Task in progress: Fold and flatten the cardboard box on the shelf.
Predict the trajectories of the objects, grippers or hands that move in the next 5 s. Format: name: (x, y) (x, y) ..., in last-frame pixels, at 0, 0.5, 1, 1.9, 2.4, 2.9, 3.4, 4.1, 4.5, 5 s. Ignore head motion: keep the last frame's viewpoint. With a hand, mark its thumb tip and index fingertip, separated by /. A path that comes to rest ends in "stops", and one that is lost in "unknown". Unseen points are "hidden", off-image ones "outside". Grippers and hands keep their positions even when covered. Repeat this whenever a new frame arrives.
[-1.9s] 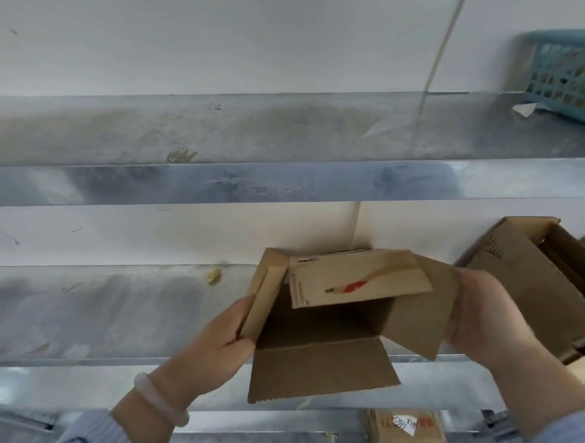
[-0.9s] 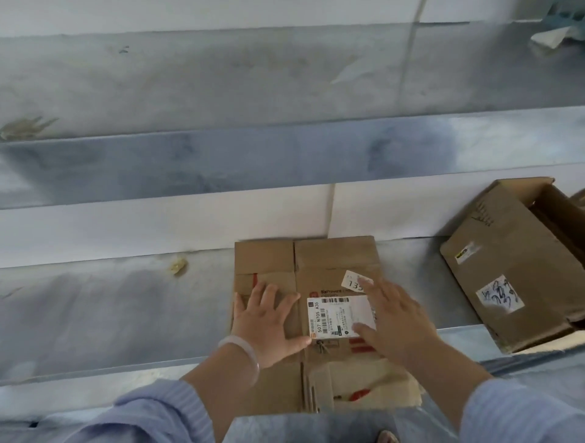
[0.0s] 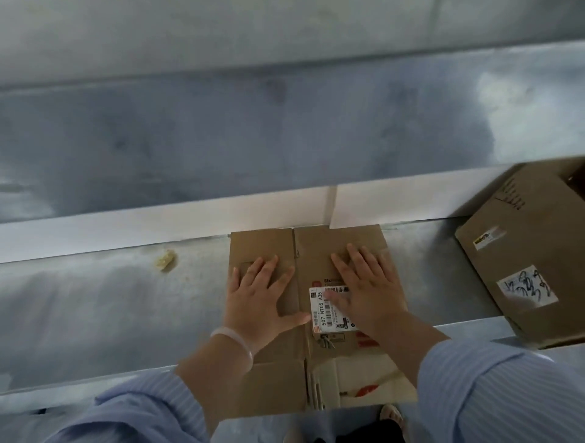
cardboard box with red print and shipping label: (314, 312) (315, 311) (315, 311) (322, 334) (325, 333) (323, 336) (325, 344) (312, 305) (314, 308) (319, 336)
left hand: (309, 312)/(293, 268) (310, 342)/(292, 292) (293, 357)/(293, 323) (298, 391)/(301, 352) (302, 388)/(306, 344) (280, 361)/(291, 324) (281, 351)/(282, 312) (288, 330)/(269, 301) (283, 337)/(268, 291) (273, 360)/(244, 324)
right hand: (326, 286)/(334, 250) (320, 341)/(333, 287) (346, 344)/(341, 311) (359, 378)/(354, 345) (355, 253)/(350, 224) (350, 301)/(351, 262) (353, 306)/(354, 266) (337, 328)/(335, 287) (344, 335)/(343, 279) (372, 345)/(395, 300)

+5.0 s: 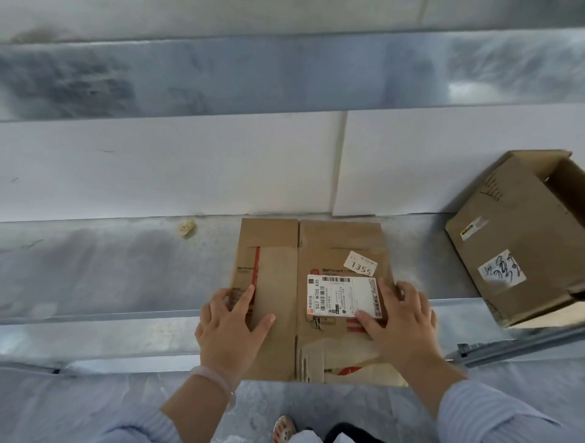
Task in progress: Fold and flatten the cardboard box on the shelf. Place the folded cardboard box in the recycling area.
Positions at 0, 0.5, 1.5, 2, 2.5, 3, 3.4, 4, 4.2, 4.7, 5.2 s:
cardboard box with red print and shipping label: (314, 297) (317, 317) (82, 341) (9, 315) outside outside outside outside stops
left hand: (272, 312)/(249, 282) (276, 362)/(247, 322) outside outside outside outside outside outside outside outside/(163, 361) (423, 423)/(459, 347)
right hand: (359, 308)/(383, 275) (380, 344)/(403, 296) (44, 380)/(81, 315) outside outside outside outside outside outside outside outside

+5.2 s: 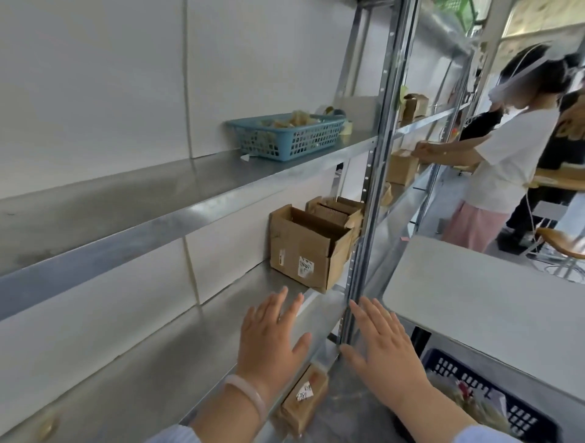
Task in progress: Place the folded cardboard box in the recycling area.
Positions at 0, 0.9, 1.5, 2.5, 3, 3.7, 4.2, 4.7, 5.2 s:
plain brown cardboard box with handwritten sticker: (309, 247) (309, 247) (293, 257) (269, 287) (267, 278) (256, 280) (257, 282) stops
left hand: (310, 331)/(301, 294) (334, 249)/(307, 231) (325, 251)/(307, 249) (308, 283)/(276, 294) (258, 253)/(228, 251) (251, 282)/(235, 274) (247, 284)/(242, 278) (250, 293)/(247, 289) (246, 297)/(245, 294)
right hand: (341, 335)/(355, 292) (350, 252)/(352, 227) (330, 248)/(320, 239) (309, 266)/(309, 265) (309, 256)/(298, 233) (283, 264)/(267, 243) (279, 267)/(262, 249) (273, 279)/(257, 269) (262, 266)/(243, 268)

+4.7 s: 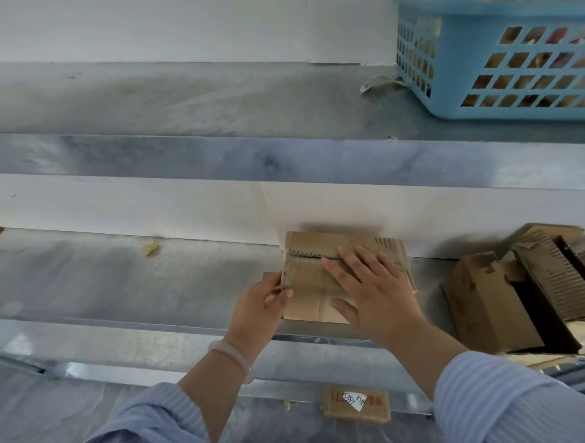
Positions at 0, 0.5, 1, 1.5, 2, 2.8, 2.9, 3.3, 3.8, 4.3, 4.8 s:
left hand: (290, 287)/(296, 279) (282, 288)/(282, 284) (275, 289)/(279, 299) (282, 265)/(275, 269) (277, 271)/(283, 273) (283, 234)/(286, 234) (289, 233)/(295, 242) (281, 243)/(289, 245) (276, 239)/(279, 246) (288, 234)/(284, 251) (279, 248)/(277, 258)
right hand: (331, 298)/(331, 266) (327, 271)/(314, 252) (328, 271)/(312, 251) (329, 275)/(310, 254) (329, 272)/(310, 252) (325, 273)/(313, 244) (324, 274)/(313, 246) (324, 279)/(313, 254) (324, 277)/(311, 256) stops

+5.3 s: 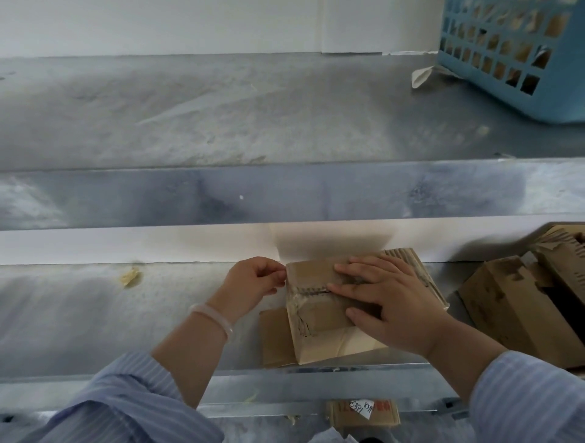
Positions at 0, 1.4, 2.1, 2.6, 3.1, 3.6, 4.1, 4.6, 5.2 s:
left hand: (285, 277)/(285, 273) (289, 264)/(288, 270) (282, 267)/(292, 274) (282, 288)/(291, 283) (281, 279)/(283, 281) (277, 272)/(279, 278) (273, 267)/(279, 269) (283, 269)/(286, 270) (285, 276)/(286, 276)
right hand: (347, 308)/(327, 284) (348, 298)/(328, 288) (348, 299)/(328, 288) (348, 298)/(327, 287) stops

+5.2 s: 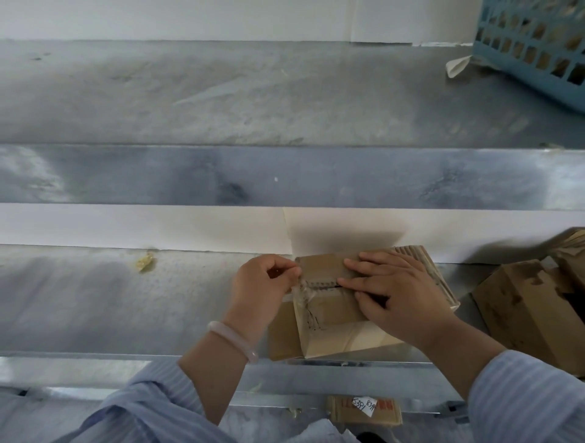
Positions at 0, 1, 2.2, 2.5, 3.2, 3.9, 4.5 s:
left hand: (299, 268)/(300, 268) (306, 256)/(302, 242) (409, 297)/(378, 248) (410, 297)/(377, 246) (403, 296)/(378, 250) (400, 303)/(388, 260) (399, 302)/(387, 260)
right hand: (358, 291)/(338, 279) (359, 282)/(331, 262) (441, 319)/(441, 316) (442, 320)/(441, 324) (447, 278)/(457, 265) (437, 277)/(420, 264) (427, 260)/(419, 270)

